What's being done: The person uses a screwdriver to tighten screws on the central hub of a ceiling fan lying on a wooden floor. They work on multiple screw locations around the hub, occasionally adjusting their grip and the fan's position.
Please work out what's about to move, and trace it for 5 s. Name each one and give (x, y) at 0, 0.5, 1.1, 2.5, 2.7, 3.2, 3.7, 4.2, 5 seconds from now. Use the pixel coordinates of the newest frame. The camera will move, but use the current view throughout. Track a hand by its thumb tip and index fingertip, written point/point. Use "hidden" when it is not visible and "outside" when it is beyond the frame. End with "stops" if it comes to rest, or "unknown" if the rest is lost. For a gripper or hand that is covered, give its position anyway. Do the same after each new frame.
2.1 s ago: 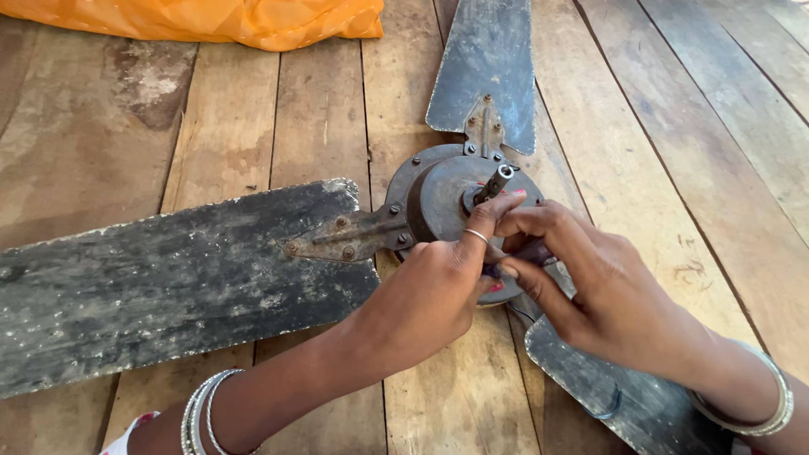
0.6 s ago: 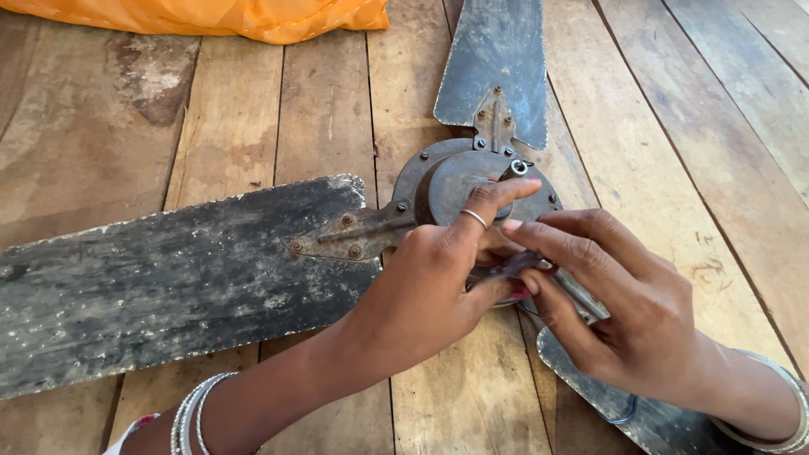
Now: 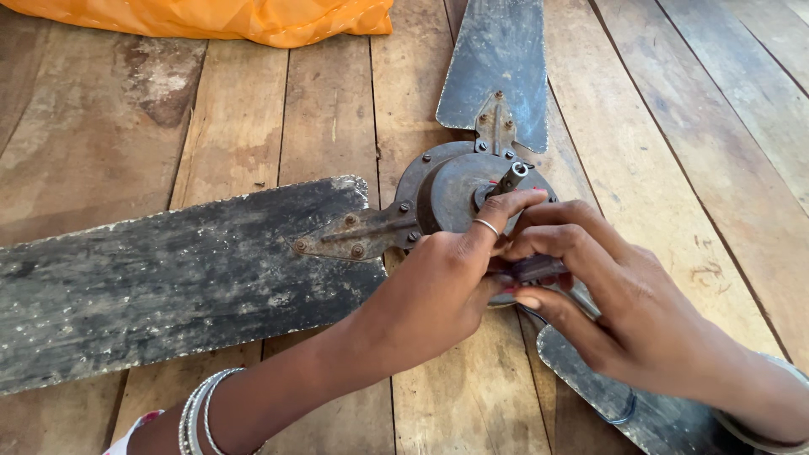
small screwdriver with red cap: (531, 269) (528, 269) (541, 265) (611, 235) (605, 244) (612, 236) (615, 222) (606, 218) (605, 228)
left hand: (513, 282)/(537, 180) (516, 285)/(535, 177) (528, 285)/(545, 180) (600, 255)/(615, 169) (588, 255)/(605, 177) (591, 254)/(613, 171) (597, 244)/(612, 165) (592, 235)/(604, 165) (579, 241)/(586, 182)
right hand: (533, 304)/(536, 254) (530, 296)/(523, 258) (534, 286)/(540, 256) (599, 250)/(605, 215) (596, 264)/(599, 218) (605, 262)/(602, 208) (608, 233)/(609, 198) (616, 235)/(606, 203) (595, 249)/(599, 216)

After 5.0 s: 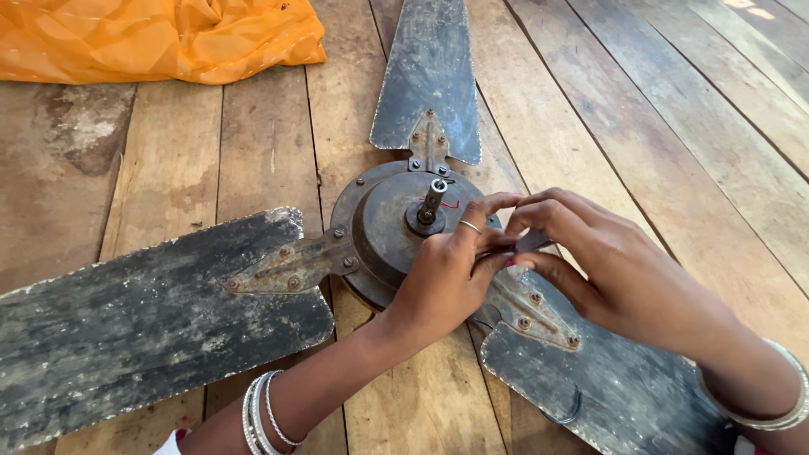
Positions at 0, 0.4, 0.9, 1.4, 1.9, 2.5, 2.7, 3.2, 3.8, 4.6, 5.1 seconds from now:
small screwdriver with red cap: (528, 243) (525, 242) (540, 236) (536, 244) (531, 248) (519, 254) (519, 257) (520, 255) (532, 248) (526, 253) (533, 248)
left hand: (512, 255)/(509, 198) (511, 254)/(504, 205) (521, 268)/(513, 189) (520, 257)/(514, 181) (508, 256)/(518, 199) (519, 258)/(511, 218) (521, 258)/(503, 218) (530, 263)/(503, 193) (516, 254)/(513, 199) (520, 260)/(524, 198) (521, 256)/(526, 200)
right hand: (517, 267)/(516, 235) (519, 259)/(513, 230) (539, 252)/(534, 228) (545, 261)/(537, 244) (548, 265)/(538, 254) (577, 274)/(536, 272) (580, 274)/(523, 273) (521, 264)/(528, 246) (570, 256)/(516, 238) (592, 270)/(528, 258) (570, 265)/(568, 249)

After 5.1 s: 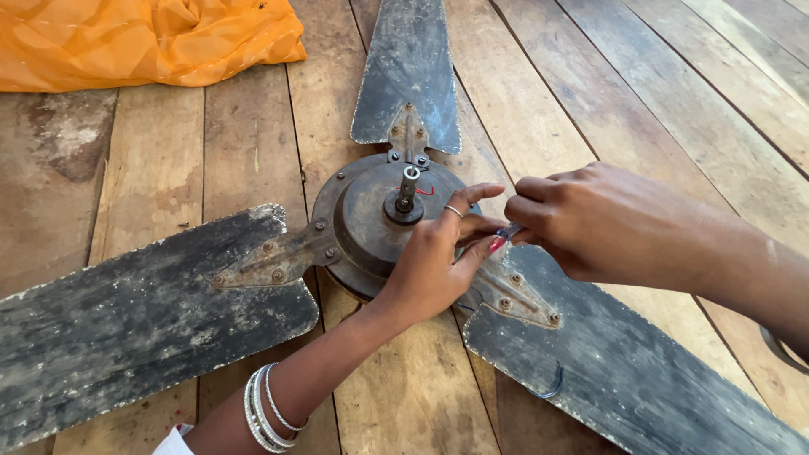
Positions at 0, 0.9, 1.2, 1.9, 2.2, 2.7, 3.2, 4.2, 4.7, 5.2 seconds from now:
small screwdriver with red cap: (507, 233) (488, 238) (489, 238) (511, 244) (513, 232) (492, 232) (427, 267) (416, 270) (404, 289) (414, 278)
left hand: (495, 241)/(497, 185) (483, 232)/(487, 190) (481, 233)/(486, 192) (490, 252)/(499, 198) (492, 244)/(497, 193) (467, 263)/(469, 189) (412, 291)/(402, 219) (403, 291)/(390, 237) (407, 299)/(389, 231) (408, 297)/(394, 233)
right hand: (543, 247)/(540, 231) (538, 245)/(476, 228) (543, 251)/(485, 231) (539, 256)/(497, 228) (521, 252)/(505, 221) (491, 255)/(489, 224) (425, 279)/(412, 248) (418, 291)/(389, 249) (406, 298)/(391, 273) (412, 284)/(410, 250)

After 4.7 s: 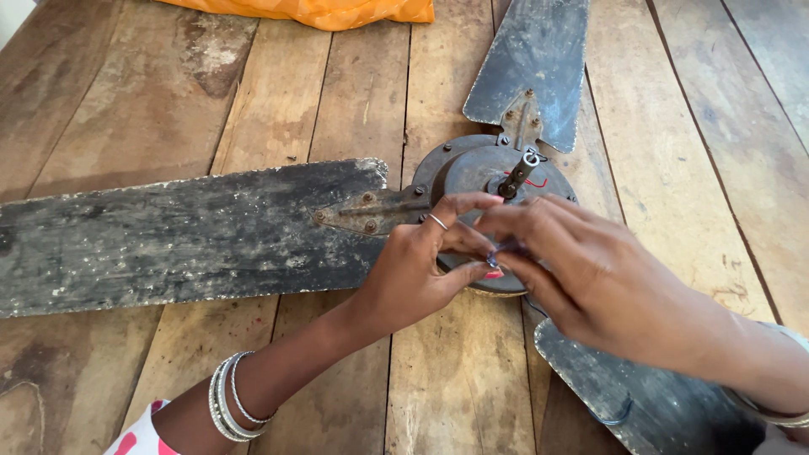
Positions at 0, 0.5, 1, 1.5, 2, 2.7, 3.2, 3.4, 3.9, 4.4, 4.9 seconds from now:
small screwdriver with red cap: (496, 257) (505, 250) (515, 240) (491, 182) (439, 160) (441, 161) (435, 152) (429, 146) (441, 145) (436, 157) (430, 157)
left hand: (491, 268)/(492, 200) (492, 267)/(495, 204) (495, 269)/(497, 206) (454, 216)/(452, 152) (420, 179)/(415, 112) (421, 181)/(420, 118) (434, 172)/(407, 105) (433, 171)/(404, 113) (435, 176)/(406, 115) (437, 183)/(408, 122) (439, 179)/(408, 115)
right hand: (500, 264)/(492, 237) (504, 254)/(508, 223) (497, 256)/(509, 227) (480, 199)/(490, 175) (424, 160)/(440, 142) (435, 162)/(439, 147) (416, 160)/(404, 121) (409, 156)/(407, 119) (418, 156)/(429, 109) (429, 160)/(433, 114) (429, 162)/(435, 120)

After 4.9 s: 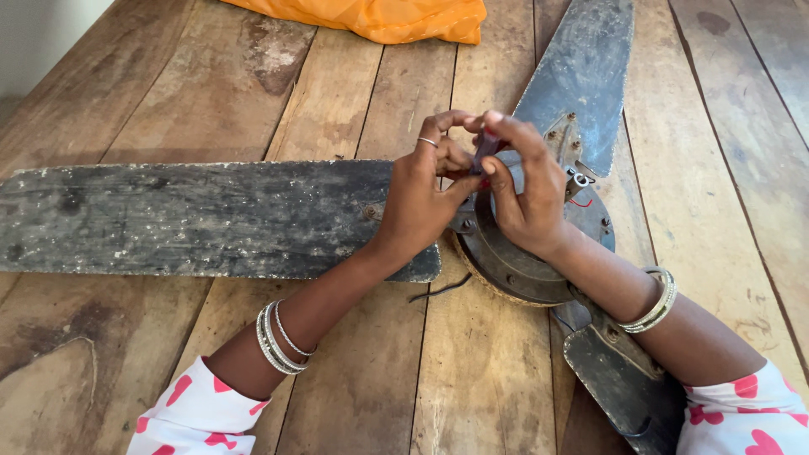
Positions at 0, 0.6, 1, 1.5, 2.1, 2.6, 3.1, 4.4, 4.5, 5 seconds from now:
small screwdriver with red cap: (484, 152) (508, 160) (507, 157) (513, 156) (521, 171) (515, 169) (516, 170) (517, 160) stops
left hand: (487, 175)/(467, 113) (489, 181)/(484, 114) (491, 190)/(484, 106) (496, 179)/(471, 96) (497, 200)/(477, 106) (493, 195)/(494, 111) (504, 200)/(499, 126) (493, 189)/(498, 106) (493, 189)/(500, 107) (495, 186)/(485, 133)
right hand: (484, 156)/(497, 116) (484, 166)/(515, 127) (495, 151)/(509, 119) (496, 157)/(518, 120) (507, 173)/(525, 140) (509, 195)/(518, 134) (506, 188)/(515, 139) (490, 166)/(522, 129) stops

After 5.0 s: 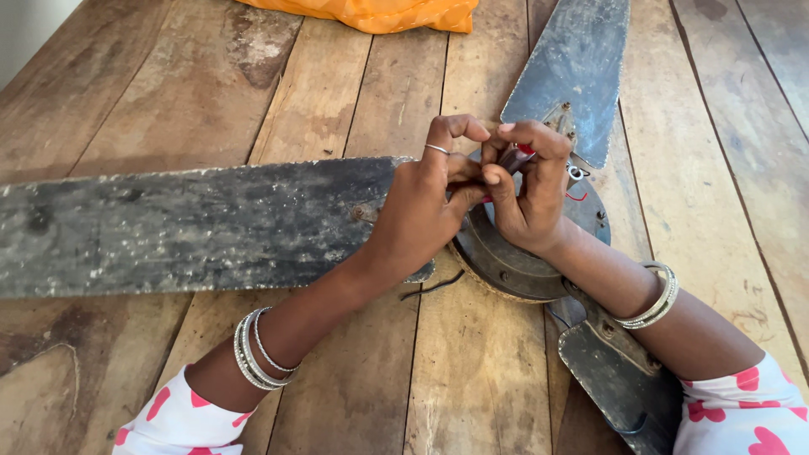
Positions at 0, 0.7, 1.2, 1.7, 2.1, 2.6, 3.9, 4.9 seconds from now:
small screwdriver with red cap: (509, 162) (508, 159) (505, 153) (504, 166) (502, 164) (507, 157) (495, 170) (502, 162)
left hand: (487, 185)/(476, 131) (493, 185)/(481, 128) (483, 182)/(487, 120) (490, 194)/(487, 129) (486, 188)/(491, 120) (485, 195)/(487, 106) (492, 188)/(473, 138) (486, 186)/(475, 123)
right hand: (486, 166)/(514, 130) (488, 176)/(513, 124) (498, 161)/(512, 117) (493, 178)/(511, 130) (492, 175)/(510, 132) (492, 169)/(511, 124) (479, 184)/(504, 135) (487, 175)/(508, 126)

